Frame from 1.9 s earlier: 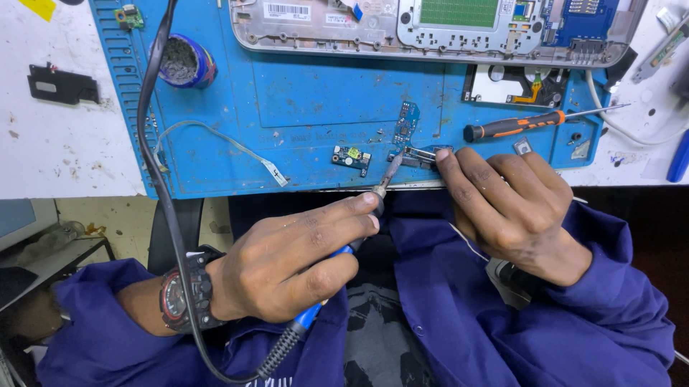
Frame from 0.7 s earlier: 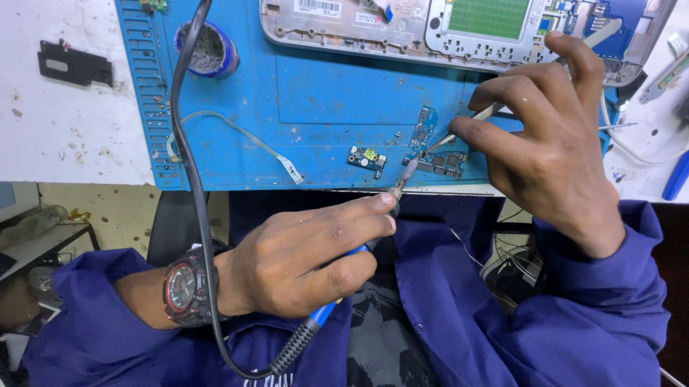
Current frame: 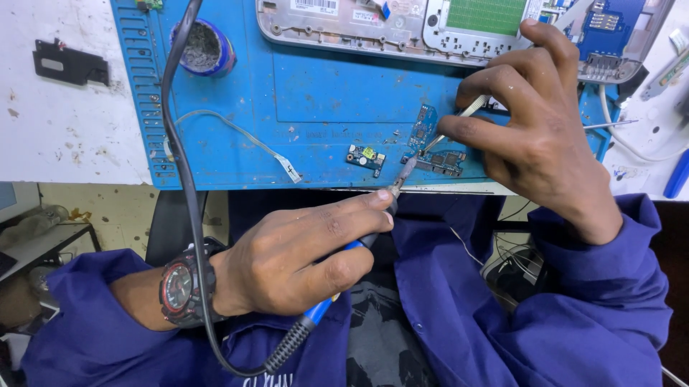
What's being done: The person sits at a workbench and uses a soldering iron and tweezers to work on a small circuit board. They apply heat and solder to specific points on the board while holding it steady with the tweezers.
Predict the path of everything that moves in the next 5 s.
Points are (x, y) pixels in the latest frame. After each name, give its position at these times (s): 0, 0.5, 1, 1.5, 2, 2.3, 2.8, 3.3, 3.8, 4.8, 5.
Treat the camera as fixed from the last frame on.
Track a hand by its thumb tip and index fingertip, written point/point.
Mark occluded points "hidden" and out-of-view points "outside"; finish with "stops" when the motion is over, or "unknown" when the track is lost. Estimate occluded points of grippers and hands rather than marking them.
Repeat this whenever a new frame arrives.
metal tweezers: (506, 77) (505, 78) (498, 85) (525, 84) (516, 183) (514, 179) (506, 178) stops
right hand: (472, 107)/(449, 126) (476, 104)/(452, 125) (469, 114)/(449, 126) (470, 107)/(457, 127) (492, 175)/(477, 163) (476, 174)/(462, 155) (471, 174)/(452, 153) (468, 173)/(452, 152) (466, 174)/(452, 154) (461, 168)/(457, 159) (459, 166)/(457, 159)

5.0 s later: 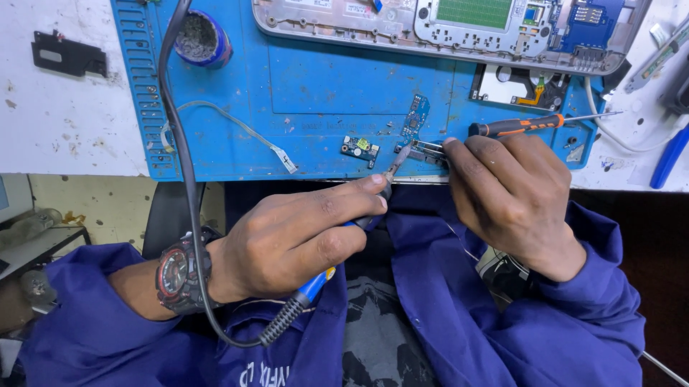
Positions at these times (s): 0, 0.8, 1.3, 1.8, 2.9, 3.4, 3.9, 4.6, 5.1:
blue-handled soldering iron: (348, 226) (347, 228) (349, 230) (351, 229) (349, 229) (348, 228) (348, 227) (347, 252) (351, 246)
metal tweezers: (495, 164) (496, 165) (496, 166) (497, 165) (495, 166) (496, 166) (497, 164) (520, 170) (578, 190)
left hand: (356, 239)/(356, 236) (358, 243)/(359, 237) (359, 244)/(359, 237) (357, 245)/(358, 239) (356, 241)/(355, 238) (360, 243)/(358, 238) (357, 245)/(360, 236) (354, 240)/(356, 245) (379, 234)/(364, 252)
right hand: (450, 153)/(448, 147) (450, 158)/(445, 147) (450, 159)/(445, 146) (453, 158)/(446, 147) (451, 165)/(445, 146) (449, 162)/(445, 145) (448, 157)/(449, 145) (471, 161)/(468, 150) (528, 175)/(526, 163)

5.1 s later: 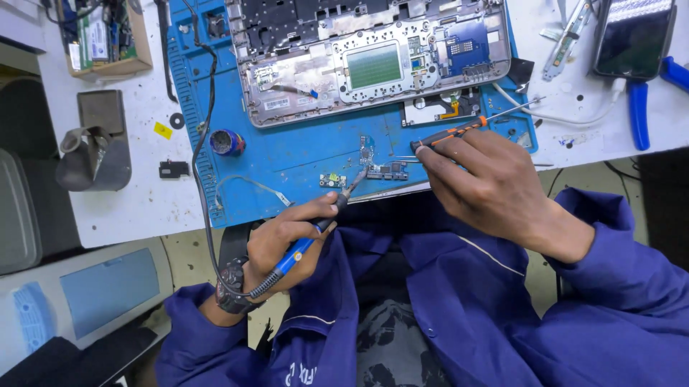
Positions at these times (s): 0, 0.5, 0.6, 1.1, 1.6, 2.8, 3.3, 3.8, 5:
metal tweezers: (467, 161) (471, 160) (471, 160) (472, 162) (470, 162) (471, 166) (471, 169) (460, 170) (436, 174)
right hand: (425, 161)/(419, 153) (439, 155)/(418, 147) (441, 154)/(417, 147) (424, 163)/(419, 147) (419, 163)/(429, 156) (432, 162)/(427, 157) (433, 165)/(431, 160) (428, 163)/(427, 165) (408, 175)/(400, 165)

